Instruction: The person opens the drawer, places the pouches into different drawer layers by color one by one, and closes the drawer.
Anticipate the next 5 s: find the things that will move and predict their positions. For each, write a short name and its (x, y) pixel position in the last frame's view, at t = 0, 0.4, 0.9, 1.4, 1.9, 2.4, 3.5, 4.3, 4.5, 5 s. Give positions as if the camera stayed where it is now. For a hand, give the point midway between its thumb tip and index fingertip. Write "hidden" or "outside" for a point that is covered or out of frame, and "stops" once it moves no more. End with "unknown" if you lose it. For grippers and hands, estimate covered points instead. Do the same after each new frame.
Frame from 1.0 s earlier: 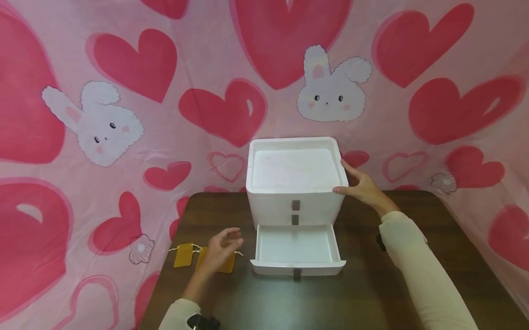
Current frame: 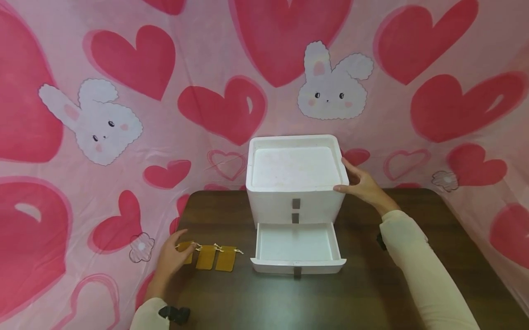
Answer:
mustard yellow drawstring pouch: (186, 252) (185, 251) (185, 251) (187, 252) (188, 253) (187, 246) (215, 225) (248, 225) (258, 226) (269, 234)
left hand: (188, 239) (185, 248) (186, 253) (187, 256) (186, 255) (183, 247) (214, 224) (249, 225) (258, 225) (271, 232)

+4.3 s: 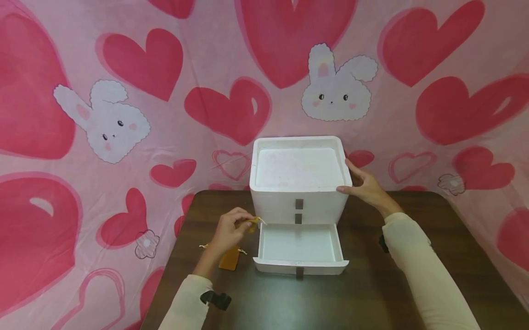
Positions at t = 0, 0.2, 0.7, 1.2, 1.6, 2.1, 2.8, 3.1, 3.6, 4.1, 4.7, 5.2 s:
mustard yellow drawstring pouch: (251, 224) (261, 225) (272, 234) (277, 238) (278, 240) (280, 240) (284, 249) stops
left hand: (252, 224) (261, 225) (273, 232) (279, 237) (279, 240) (281, 242) (283, 238) (278, 242) (255, 245) (234, 244) (209, 248) (206, 248)

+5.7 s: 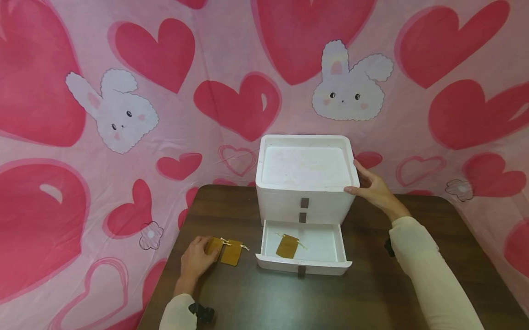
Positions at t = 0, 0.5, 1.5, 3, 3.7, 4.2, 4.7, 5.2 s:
mustard yellow drawstring pouch: (213, 247) (213, 247) (211, 249) (221, 233) (237, 226) (253, 225) (271, 227) (280, 228)
left hand: (213, 247) (214, 248) (211, 251) (222, 234) (238, 226) (255, 226) (273, 227) (281, 228)

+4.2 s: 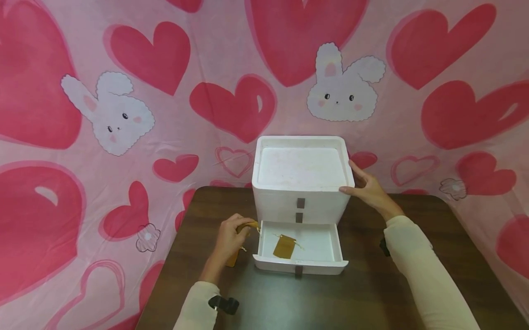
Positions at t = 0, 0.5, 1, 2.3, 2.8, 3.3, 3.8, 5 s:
mustard yellow drawstring pouch: (250, 225) (267, 227) (276, 229) (308, 237) (312, 234) (311, 248) stops
left hand: (251, 227) (270, 228) (277, 229) (311, 238) (315, 236) (314, 234) (316, 237) (304, 238)

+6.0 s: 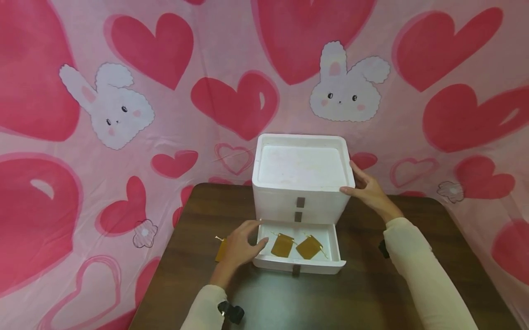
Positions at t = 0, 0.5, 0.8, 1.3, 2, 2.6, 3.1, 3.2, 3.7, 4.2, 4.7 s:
mustard yellow drawstring pouch: (222, 250) (222, 250) (222, 250) (227, 247) (229, 248) (227, 250) (228, 249) (228, 248) (233, 241) (244, 232) (260, 228)
left hand: (265, 232) (242, 235) (235, 240) (230, 244) (232, 250) (230, 252) (229, 253) (229, 253) (232, 247) (243, 238) (261, 231)

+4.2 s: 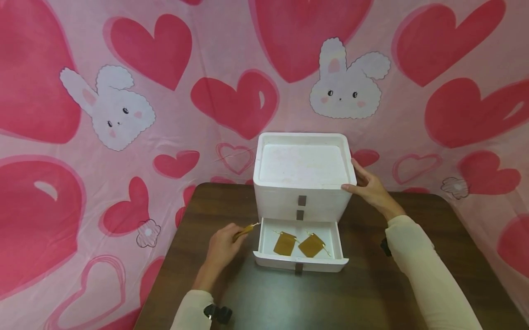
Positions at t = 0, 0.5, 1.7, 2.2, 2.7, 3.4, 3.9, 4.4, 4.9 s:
mustard yellow drawstring pouch: (245, 231) (261, 226) (303, 228) (304, 228) (301, 241) stops
left hand: (245, 237) (263, 230) (305, 232) (307, 233) (307, 234) (306, 238) (304, 244) (304, 267) (309, 288)

